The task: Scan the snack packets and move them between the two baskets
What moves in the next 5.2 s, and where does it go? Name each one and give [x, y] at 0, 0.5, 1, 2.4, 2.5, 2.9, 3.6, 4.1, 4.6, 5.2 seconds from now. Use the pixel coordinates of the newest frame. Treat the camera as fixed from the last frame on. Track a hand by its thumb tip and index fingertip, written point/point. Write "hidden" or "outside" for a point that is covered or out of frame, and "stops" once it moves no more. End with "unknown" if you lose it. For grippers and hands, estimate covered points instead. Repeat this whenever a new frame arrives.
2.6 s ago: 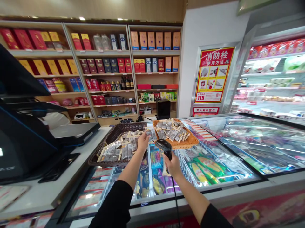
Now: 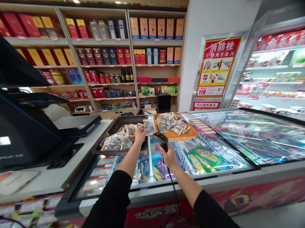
black handheld barcode scanner: [163, 141] [163, 142] [170, 141] [187, 137] [178, 138] [170, 140] [170, 140] [170, 141] [171, 141] [176, 142]
clear snack packet: [149, 127] [148, 127] [141, 127] hidden hidden hidden hidden hidden hidden hidden
clear snack packet: hidden hidden hidden hidden hidden [156, 127] [156, 128] [157, 127] [157, 127] [142, 128]
left hand: [148, 128]/[146, 127] [148, 128]/[146, 126] [137, 129]/[138, 124] unknown
right hand: [161, 147]/[161, 149] [161, 147]/[162, 149] [168, 144]/[169, 147] [183, 139]/[184, 143] [176, 141]/[176, 145] [167, 146]/[167, 147] [167, 147]/[167, 148] [168, 147]/[167, 148] [168, 147]/[167, 150] [173, 145]/[173, 148]

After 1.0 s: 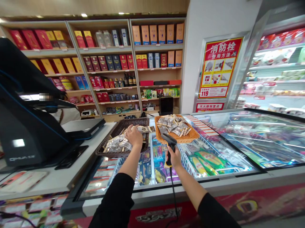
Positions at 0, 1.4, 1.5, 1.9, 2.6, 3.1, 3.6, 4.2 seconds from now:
black handheld barcode scanner: [171, 144] [187, 139] [179, 140] [170, 142] [170, 142] [171, 143] [171, 144] [176, 144]
clear snack packet: hidden hidden hidden [157, 129] [157, 130] [157, 129] [157, 129] [143, 131]
right hand: [169, 146]/[170, 149] [183, 141]/[184, 145] [176, 143]/[176, 147] [167, 148]/[167, 149] [168, 149]/[167, 150] [168, 149]/[167, 150] [168, 150]/[167, 152] [173, 148]/[173, 150]

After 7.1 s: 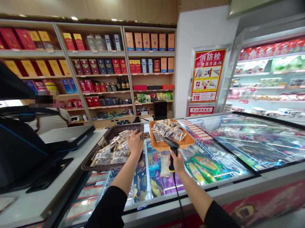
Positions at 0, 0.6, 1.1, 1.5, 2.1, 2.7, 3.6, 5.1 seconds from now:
black handheld barcode scanner: [173, 148] [184, 144] [180, 146] [162, 151] [169, 152] [188, 147] [160, 151] [188, 145]
clear snack packet: hidden hidden [158, 133] [147, 134] [137, 134] hidden hidden hidden
right hand: [170, 149]/[172, 154] [182, 144]/[182, 150] [177, 148]/[178, 152] [160, 158]/[161, 160] [166, 156]/[166, 158] [186, 147]/[186, 152] [158, 156]/[159, 158] [185, 146]/[186, 150]

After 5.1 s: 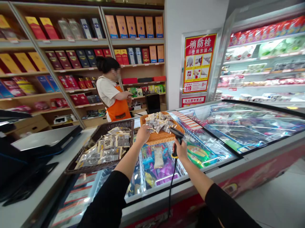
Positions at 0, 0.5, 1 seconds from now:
black handheld barcode scanner: [178, 137] [176, 136] [157, 144]
clear snack packet: hidden [157, 126] [135, 131]
left hand: [147, 131]/[151, 128] [161, 129]/[157, 129] [138, 134]/[138, 133]
right hand: [174, 138]/[176, 142] [174, 137]/[175, 141] [155, 149]/[157, 151]

